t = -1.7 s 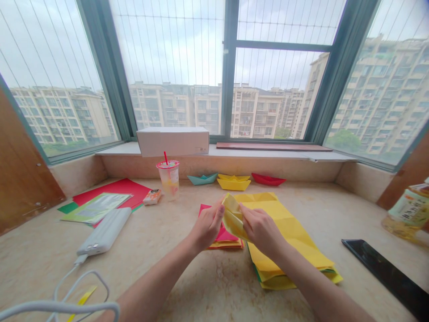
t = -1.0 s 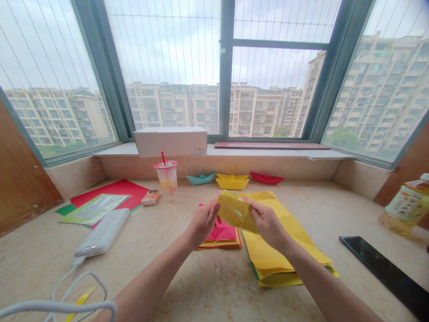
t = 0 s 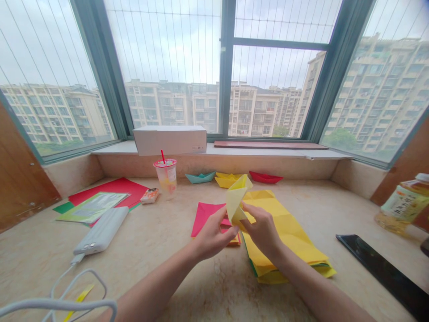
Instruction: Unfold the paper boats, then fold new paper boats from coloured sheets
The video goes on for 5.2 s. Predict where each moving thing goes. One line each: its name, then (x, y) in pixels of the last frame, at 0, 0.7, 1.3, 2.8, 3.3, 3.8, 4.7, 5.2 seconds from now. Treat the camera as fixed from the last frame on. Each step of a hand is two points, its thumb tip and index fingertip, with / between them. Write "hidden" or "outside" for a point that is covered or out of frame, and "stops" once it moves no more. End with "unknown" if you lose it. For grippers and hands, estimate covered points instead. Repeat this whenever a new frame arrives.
pale yellow origami paper: (237, 200) (238, 205) (235, 211) (233, 194) (238, 205) (234, 206) (240, 222) (227, 210)
left hand: (241, 228)/(244, 214) (235, 216)/(243, 214) (224, 204)/(221, 193) (197, 187)/(198, 180) (203, 197)/(207, 188) (198, 187)/(202, 192) (200, 189)/(203, 190) (185, 186)/(187, 189)
right hand: (238, 215)/(235, 205) (249, 202)/(244, 206) (247, 205)/(244, 211) (275, 188)/(269, 185) (268, 192)/(261, 192) (268, 191)/(264, 189) (271, 189)/(264, 189) (261, 201)/(253, 204)

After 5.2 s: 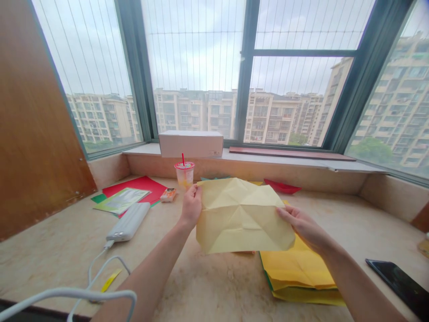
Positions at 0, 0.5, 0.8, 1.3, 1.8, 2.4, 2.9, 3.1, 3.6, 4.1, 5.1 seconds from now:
pale yellow origami paper: (243, 215) (251, 198) (256, 195) (253, 187) (262, 203) (290, 226) (288, 234) (275, 226) (279, 229) (278, 234) (280, 233)
left hand: (203, 187)/(204, 190) (213, 190)/(218, 193) (223, 198)/(225, 198) (217, 194)/(214, 199) (217, 197)/(216, 202) (215, 205)/(215, 214) (255, 245)/(250, 240) (270, 273)/(265, 260) (267, 272)/(264, 261) (268, 277)/(260, 262) (271, 280)/(265, 266)
right hand: (278, 209)/(269, 212) (284, 204)/(280, 204) (286, 201)/(281, 200) (283, 208)/(279, 204) (298, 202)/(284, 204) (313, 233)/(318, 228) (299, 224)/(297, 216) (273, 231)/(269, 214) (269, 240)/(265, 225) (277, 244)/(272, 227) unknown

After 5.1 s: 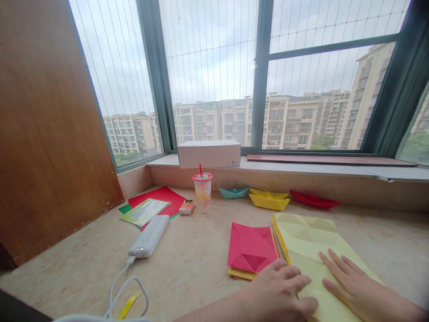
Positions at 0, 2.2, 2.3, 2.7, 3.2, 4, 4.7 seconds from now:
red origami paper: (314, 201) (314, 201) (314, 201) (308, 197) (304, 183) (283, 254) (291, 257)

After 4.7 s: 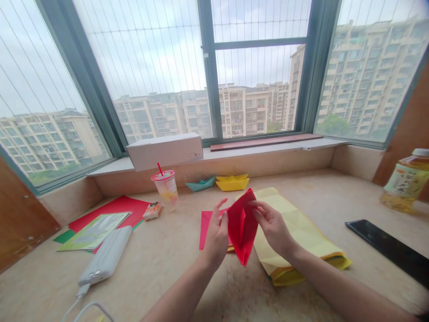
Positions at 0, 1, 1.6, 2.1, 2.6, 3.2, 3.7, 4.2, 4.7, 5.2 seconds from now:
red origami paper: (243, 225) (239, 225) (242, 224) (245, 221) (244, 223) (244, 221) (245, 222) (251, 241) (245, 244) (245, 238)
left hand: (229, 209)/(228, 200) (234, 227)/(234, 215) (234, 216)/(239, 213) (239, 218)/(242, 213) (235, 214)/(241, 214) (228, 212)/(231, 208) (225, 212)/(228, 210) (235, 222)/(240, 219) (230, 213)/(230, 207) (214, 200)/(216, 195)
right hand: (252, 210)/(247, 204) (252, 220)/(246, 216) (257, 212)/(251, 205) (251, 214)/(253, 195) (250, 219)/(251, 195) (263, 197)/(257, 198) (268, 193)/(264, 195) (256, 222)/(247, 216) (259, 204)/(253, 200) (262, 201)/(256, 195)

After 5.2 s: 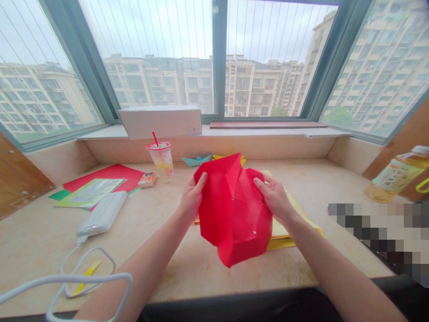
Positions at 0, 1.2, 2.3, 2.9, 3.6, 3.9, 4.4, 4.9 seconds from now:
red origami paper: (234, 210) (232, 200) (248, 175) (246, 165) (240, 163) (227, 150) (227, 156) (213, 153)
left hand: (208, 173)/(211, 170) (196, 171)/(200, 171) (218, 199)/(221, 202) (201, 175)/(200, 182) (205, 176)/(206, 191) (195, 171)/(200, 187) (197, 171)/(199, 185) (193, 170)/(193, 184)
right hand: (255, 179)/(250, 173) (268, 172)/(262, 176) (278, 168)/(280, 165) (285, 165)/(289, 162) (278, 166)/(272, 167) (264, 176)/(259, 178) (262, 181)/(267, 195) (273, 168)/(264, 175)

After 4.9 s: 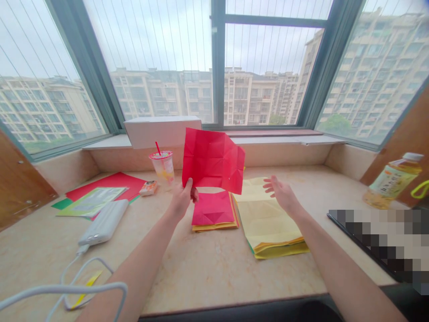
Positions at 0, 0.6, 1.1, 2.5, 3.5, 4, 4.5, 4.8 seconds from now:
red origami paper: (214, 161) (239, 189) (241, 192) (265, 206) (265, 213) (266, 213) (268, 214) (264, 216)
left hand: (194, 178)/(195, 192) (200, 181)/(193, 194) (196, 177)/(198, 186) (241, 225)/(245, 214) (244, 231)/(247, 226) (253, 260)/(263, 249) (254, 262)/(263, 248) (254, 264)/(264, 249)
right hand: (272, 176)/(263, 183) (293, 168)/(266, 171) (275, 189)/(266, 186) (252, 216)/(247, 206) (262, 255)/(247, 211) (256, 217)/(252, 203) (246, 214)/(247, 201) (239, 204)/(244, 191)

